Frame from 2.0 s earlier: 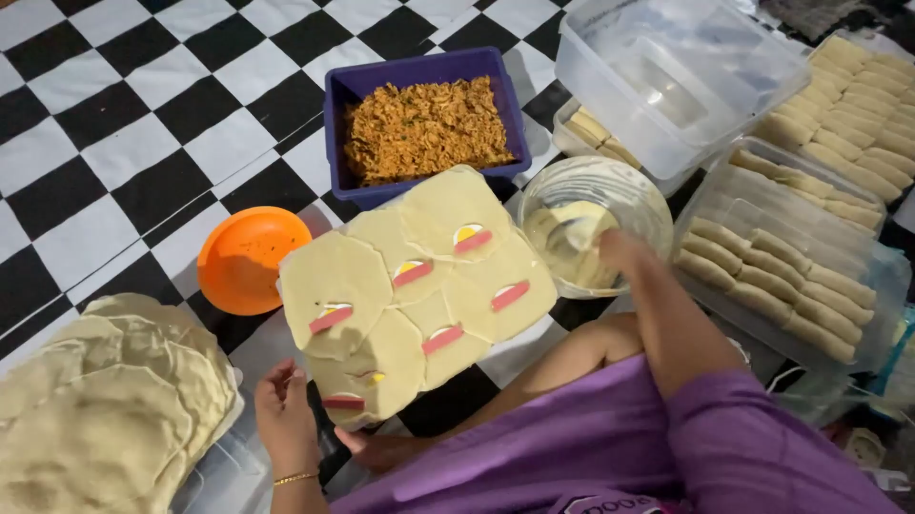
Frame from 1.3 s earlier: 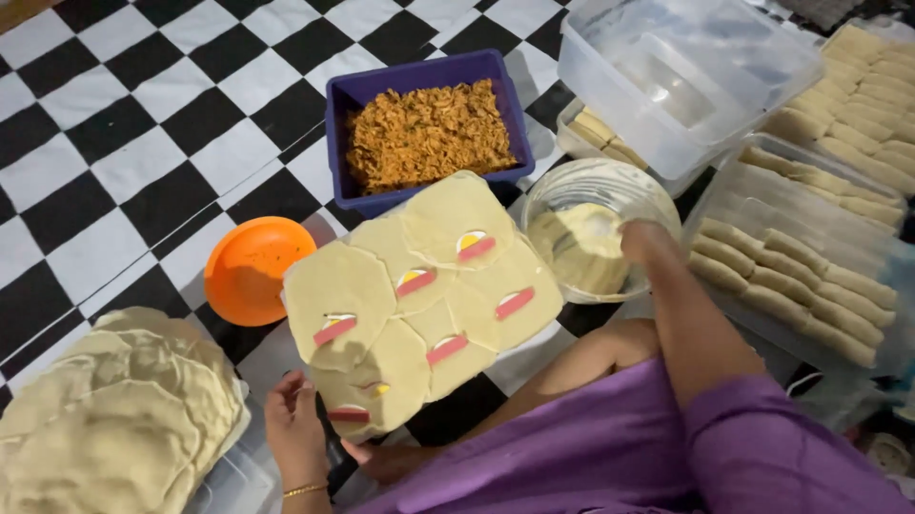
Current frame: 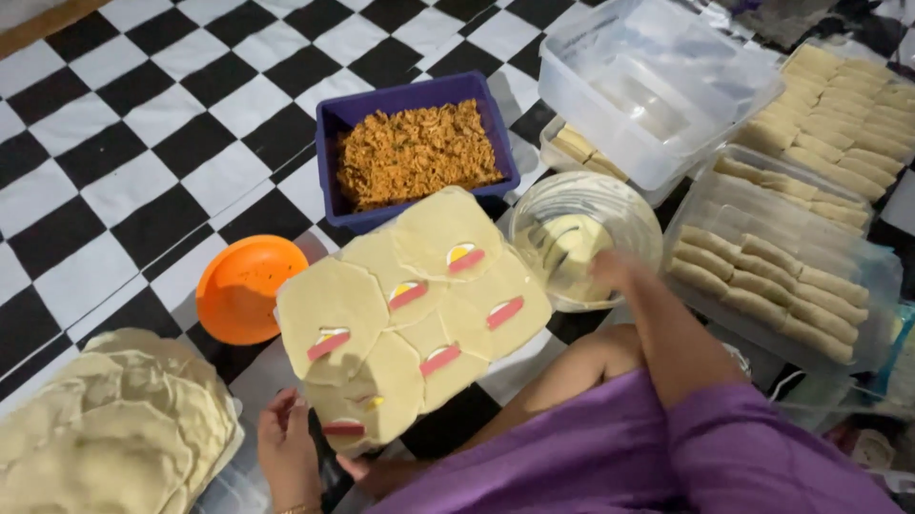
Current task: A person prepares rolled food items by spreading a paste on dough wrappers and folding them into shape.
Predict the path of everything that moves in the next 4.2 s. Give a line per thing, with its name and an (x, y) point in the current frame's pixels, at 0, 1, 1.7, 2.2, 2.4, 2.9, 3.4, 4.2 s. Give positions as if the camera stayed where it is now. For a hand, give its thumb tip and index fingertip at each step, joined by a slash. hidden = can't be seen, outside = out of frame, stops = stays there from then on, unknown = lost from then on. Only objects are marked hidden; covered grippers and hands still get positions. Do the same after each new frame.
spoon coated in cream paste: (575, 263) (578, 247) (595, 249) (576, 266) (575, 240) (578, 243) (581, 246) (565, 264)
right hand: (593, 274)/(602, 272) (602, 260)/(594, 257) (616, 241)/(621, 244) (611, 277)/(611, 283) (602, 236)/(606, 240) (579, 244)/(582, 243) (604, 247)/(608, 251) (595, 281)/(583, 280)

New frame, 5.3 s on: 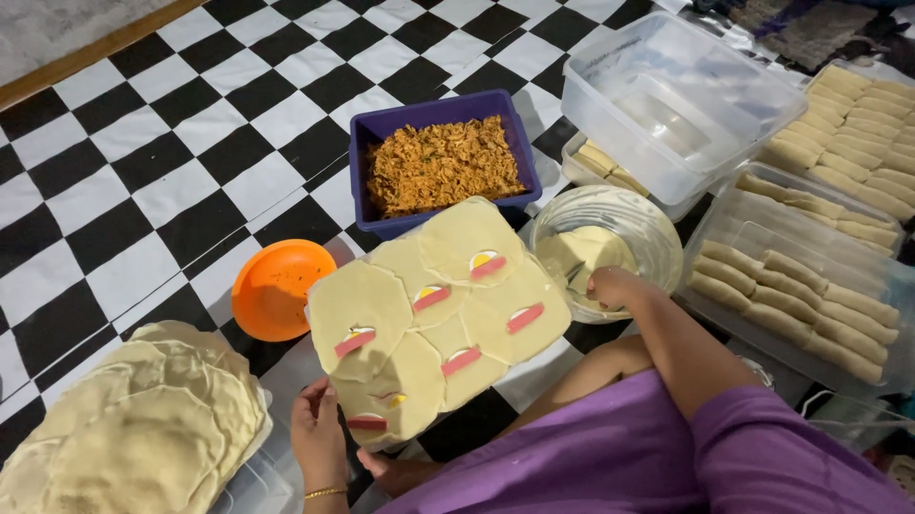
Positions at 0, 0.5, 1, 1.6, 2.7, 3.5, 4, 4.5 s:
spoon coated in cream paste: (579, 277) (582, 278) (592, 259) (597, 258) (602, 258) (575, 273) (561, 257) (588, 264)
left hand: (328, 393)/(329, 384) (324, 394)/(323, 386) (324, 391)/(322, 385) (320, 391)/(321, 382) (320, 393)/(320, 382) (311, 392)/(310, 381) stops
right hand: (595, 297)/(596, 299) (595, 292)/(605, 287) (612, 266)/(612, 266) (619, 262)/(621, 264) (628, 262)/(630, 265) (605, 295)/(601, 300) (579, 260)/(568, 256) (605, 280)/(610, 279)

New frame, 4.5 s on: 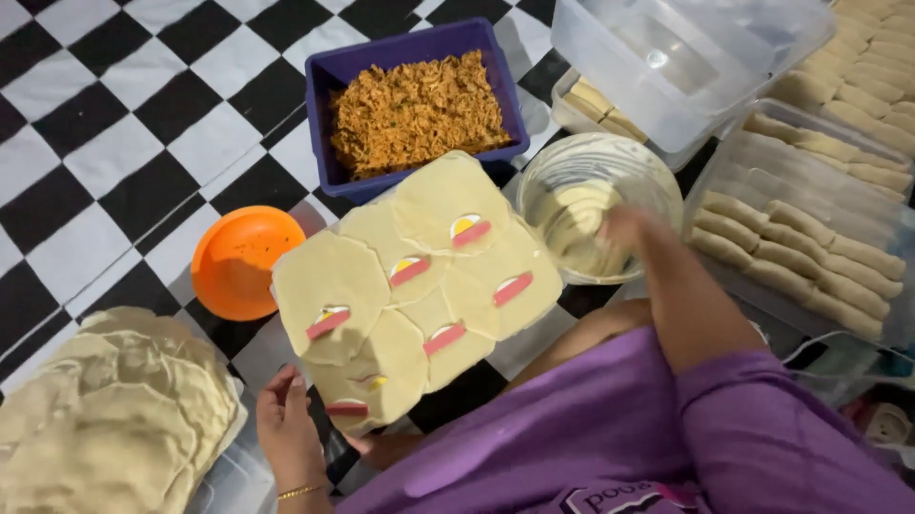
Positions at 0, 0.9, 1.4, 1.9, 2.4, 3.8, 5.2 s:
spoon coated in cream paste: (589, 223) (566, 228) (566, 214) (551, 224) (570, 213) (599, 198) (579, 207)
right hand: (606, 240)/(612, 238) (594, 242)/(578, 248) (581, 214)/(590, 217) (580, 234)/(564, 230) (588, 215)/(591, 215) (622, 190)/(626, 192) (603, 214)/(603, 218)

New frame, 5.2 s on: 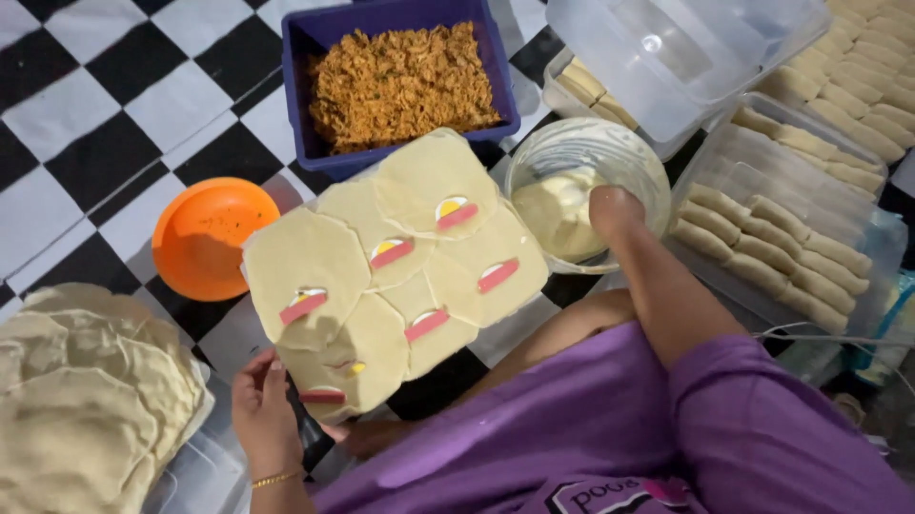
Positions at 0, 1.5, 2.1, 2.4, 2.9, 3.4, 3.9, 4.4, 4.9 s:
spoon coated in cream paste: (576, 196) (580, 204) (593, 190) (594, 202) (583, 210) (560, 211) (570, 199) (556, 217) (557, 193)
right hand: (600, 204)/(599, 208) (598, 219)/(587, 210) (620, 177)/(623, 180) (620, 210)/(615, 201) (614, 236)/(593, 232) (596, 220)/(574, 215) (602, 210)/(591, 203) (577, 232)/(569, 228) (590, 209)/(577, 204)

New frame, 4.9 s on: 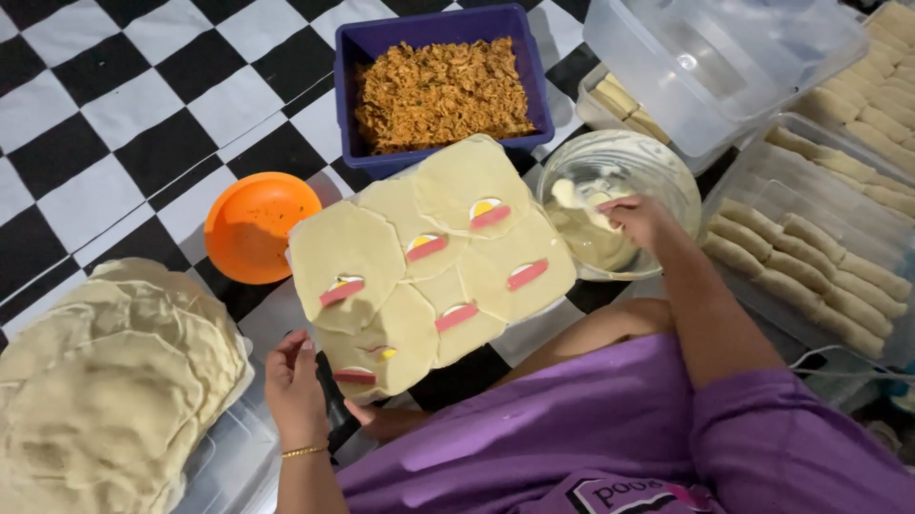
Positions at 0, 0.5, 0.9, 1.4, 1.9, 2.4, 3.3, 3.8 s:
spoon coated in cream paste: (580, 198) (506, 210) (589, 179) (569, 217) (588, 200) (584, 190) (568, 203) (517, 189)
right hand: (612, 215)/(599, 210) (543, 219)/(540, 213) (624, 200)/(615, 191) (583, 223)/(577, 222) (628, 227)/(618, 216) (622, 213)/(620, 207) (590, 217)/(583, 214) (561, 213)/(553, 205)

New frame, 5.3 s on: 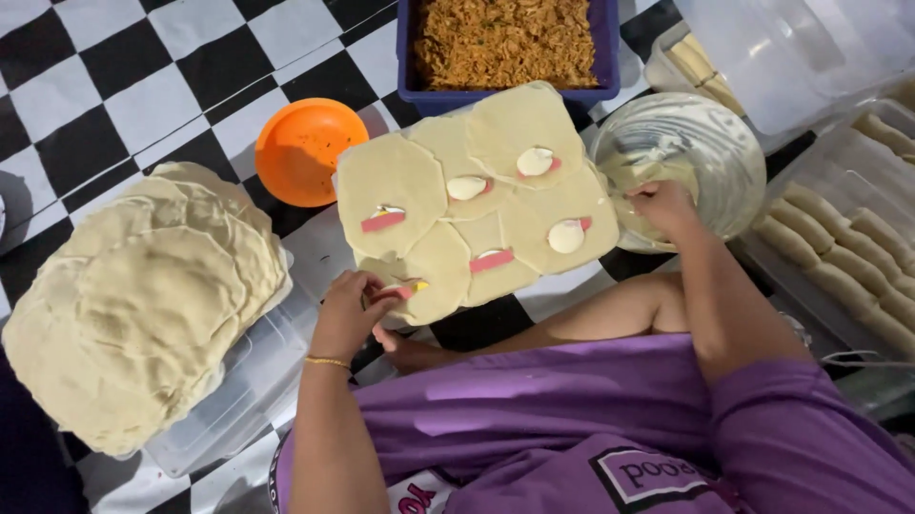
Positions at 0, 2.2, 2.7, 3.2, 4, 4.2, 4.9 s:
pink sausage strip: (393, 293) (375, 276) (375, 276) (375, 276) (391, 278) stops
boiled egg slice: (416, 286) (416, 286) (416, 286) (416, 286) (416, 286) (397, 271) (401, 268)
left hand: (398, 303)/(383, 288) (256, 288)/(192, 302) (274, 263)/(220, 265) (284, 263)/(241, 259) (378, 292)/(378, 276) (379, 293)/(384, 276) (397, 299)/(373, 273)

